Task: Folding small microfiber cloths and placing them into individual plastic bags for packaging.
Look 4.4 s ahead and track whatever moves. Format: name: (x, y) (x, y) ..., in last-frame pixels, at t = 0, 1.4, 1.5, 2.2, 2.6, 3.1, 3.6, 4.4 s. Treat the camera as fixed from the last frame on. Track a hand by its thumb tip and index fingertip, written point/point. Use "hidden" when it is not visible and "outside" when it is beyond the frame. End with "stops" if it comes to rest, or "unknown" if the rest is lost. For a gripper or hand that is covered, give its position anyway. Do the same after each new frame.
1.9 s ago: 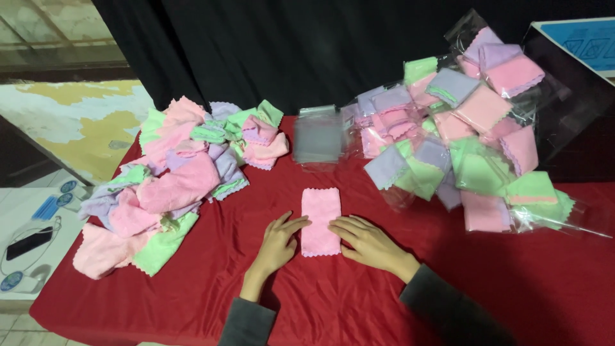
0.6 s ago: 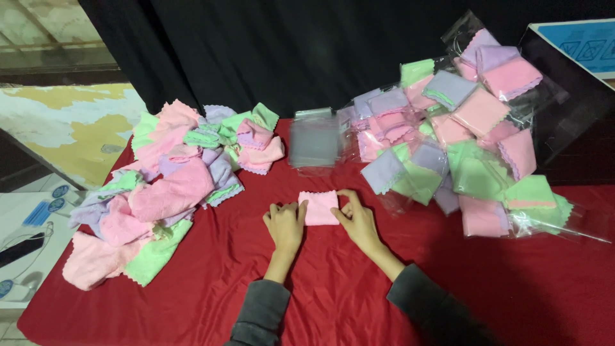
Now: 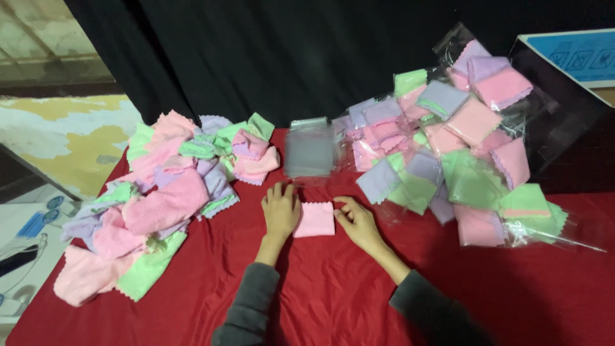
clear plastic bag: (310, 152) (311, 159) (310, 170) (316, 203) (307, 213) (311, 217) (309, 204) (279, 201)
left hand: (297, 198)/(294, 190) (291, 162)/(300, 159) (292, 174)/(301, 172) (285, 203)/(285, 195) (281, 203)/(281, 202) (295, 217)/(296, 213) (278, 210)/(285, 198) (272, 210)/(271, 202)
right hand: (337, 213)/(335, 200) (335, 167)/(342, 144) (338, 163)/(340, 153) (344, 189)/(340, 183) (341, 195)/(355, 173) (335, 208)/(328, 199) (336, 206)/(328, 206) (335, 198)/(329, 186)

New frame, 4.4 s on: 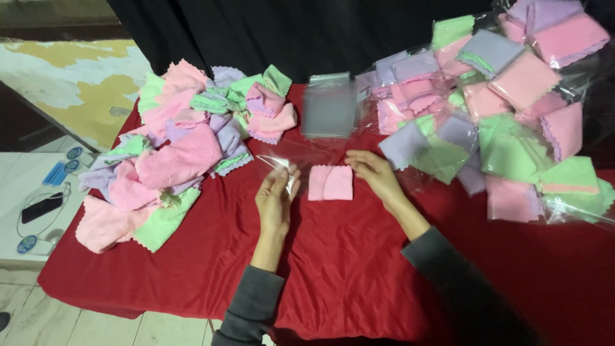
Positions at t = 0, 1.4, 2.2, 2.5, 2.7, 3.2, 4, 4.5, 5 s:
pink microfiber cloth with lilac underside: (331, 183) (354, 196) (354, 195) (356, 191) (354, 192) (354, 190) (351, 196) (355, 192) (355, 192)
clear plastic bag: (293, 165) (300, 165) (298, 169) (299, 173) (299, 172) (300, 174) (300, 174) (306, 180) (303, 180)
left hand: (285, 174)/(284, 166) (293, 174)/(291, 165) (320, 185)/(311, 162) (322, 186)/(313, 166) (321, 186)/(312, 164) (324, 193)/(313, 164) (328, 197)/(314, 163) (334, 205)/(311, 163) (334, 202)/(316, 164)
right hand: (352, 164)/(347, 152) (354, 193)/(358, 176) (351, 201)/(365, 168) (357, 193)/(375, 163) (351, 196)/(348, 185) (349, 198)/(348, 182) (347, 205)/(354, 187) (348, 200)/(358, 185) (349, 192)/(347, 182)

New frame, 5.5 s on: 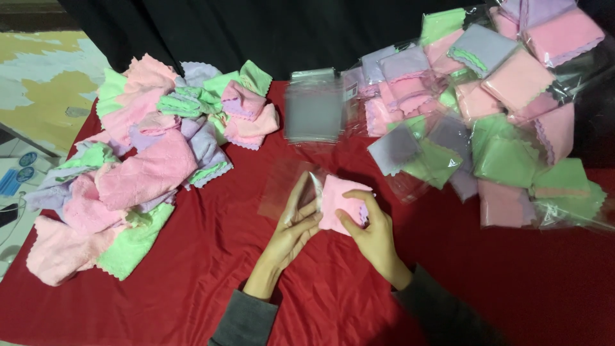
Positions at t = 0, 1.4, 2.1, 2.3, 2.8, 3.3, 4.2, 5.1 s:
pink microfiber cloth with lilac underside: (343, 205) (314, 195) (306, 203) (307, 203) (310, 197) (312, 187) (300, 174) outside
clear plastic bag: (292, 194) (282, 188) (289, 183) (291, 181) (301, 187) (319, 194) (314, 173) outside
left hand: (320, 216)/(304, 175) (313, 207)/(304, 177) (271, 188)/(304, 176) (273, 187)/(309, 175) (280, 192)/(306, 184) (299, 186)/(332, 182) (289, 175)/(287, 176) (317, 182)/(317, 168)
right hand: (339, 213)/(346, 196) (341, 216)/(322, 205) (306, 246)/(303, 218) (303, 252)/(299, 215) (308, 251)/(305, 210) (302, 246)/(307, 194) (371, 179)/(378, 150) (446, 67)/(475, 57)

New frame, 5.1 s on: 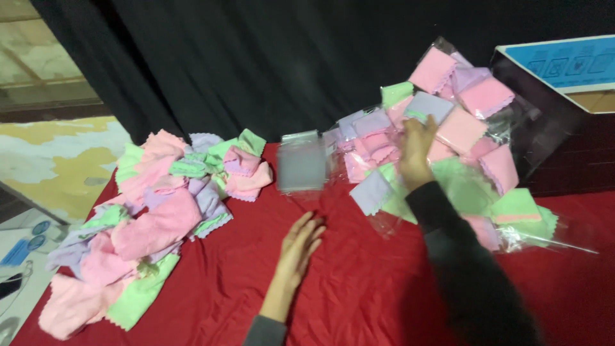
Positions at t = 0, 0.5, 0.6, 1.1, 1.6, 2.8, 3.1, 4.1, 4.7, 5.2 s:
clear plastic bag: hidden hidden hidden hidden hidden hidden hidden (317, 192) (291, 229) (297, 236)
left hand: (312, 225)/(311, 213) (353, 216)/(346, 215) (364, 228)/(360, 226) (393, 255)/(387, 253) (287, 202)/(293, 195) (311, 202)/(331, 200) (356, 244)/(398, 245) (305, 220)/(312, 218) (273, 208)/(283, 202) (305, 219)/(304, 206)
right hand: (406, 124)/(429, 115) (310, 159)/(335, 140) (313, 157)/(331, 140) (322, 168)/(318, 158) (288, 314)/(244, 285) (269, 331)/(225, 284) (328, 144)/(345, 114) (318, 188)/(317, 183) (311, 251)/(306, 244) (321, 221)/(313, 211)

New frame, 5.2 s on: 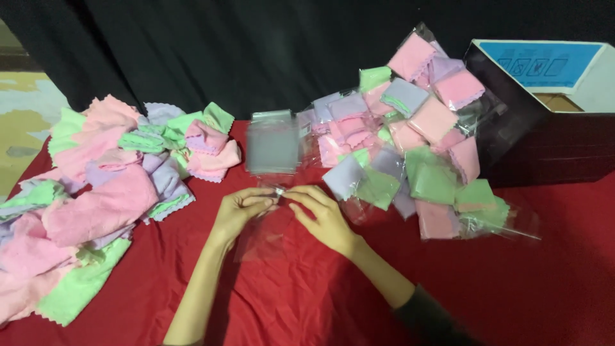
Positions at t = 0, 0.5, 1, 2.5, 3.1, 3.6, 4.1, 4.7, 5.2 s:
clear plastic bag: (266, 221) (272, 204) (273, 199) (267, 155) stops
pink and lilac two-sided microfiber cloth: (206, 137) (206, 137) (206, 137) (201, 141) (212, 131) (278, 204) (278, 235) (283, 260) (287, 259)
left hand: (274, 203)/(273, 189) (254, 184)/(268, 182) (256, 204)/(258, 201) (197, 153)/(187, 136) (214, 135)/(218, 120) (276, 196)/(286, 183) (215, 231)/(222, 227) (229, 225)/(232, 205) (229, 224)/(228, 216)
right hand: (291, 205)/(283, 195) (290, 200)/(292, 199) (296, 191)/(294, 197) (297, 182)/(294, 160) (280, 176)/(283, 157) (287, 191)/(288, 175) (337, 227)/(323, 222) (337, 218)/(334, 210) (244, 272)/(246, 262)

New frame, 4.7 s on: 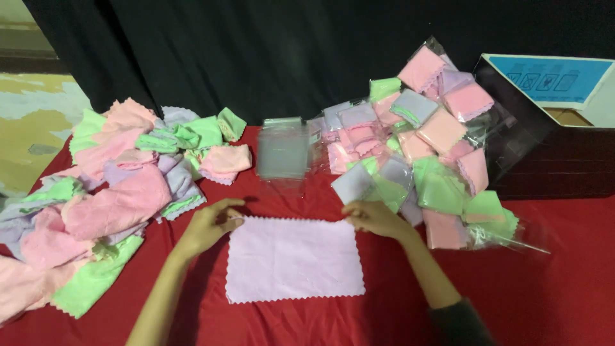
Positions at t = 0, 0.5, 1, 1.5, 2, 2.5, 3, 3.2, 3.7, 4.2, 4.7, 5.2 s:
pink and lilac two-sided microfiber cloth: (294, 259) (297, 260) (298, 256) (311, 257) (317, 257) (318, 256) (316, 258) (315, 258) (298, 253) (295, 256) (295, 255) (296, 249)
left hand: (243, 224)/(246, 204) (242, 223)/(241, 216) (239, 226)/(241, 225) (282, 211)/(280, 206) (311, 215)/(303, 208) (303, 253)/(294, 219) (352, 319)/(353, 297) (364, 313)/(359, 278) (307, 275)/(310, 266) (285, 288)/(284, 274) (258, 289)/(285, 252) (277, 286)/(281, 255)
right hand: (347, 221)/(344, 213) (257, 269)/(258, 260) (241, 290)/(234, 281) (293, 293)/(285, 286) (318, 286)/(309, 284) (320, 286)/(309, 285) (350, 227)/(344, 216) (344, 228)/(349, 224) (312, 213)/(305, 213) (292, 224)/(283, 211) (324, 280)/(311, 265) (322, 260)/(316, 255)

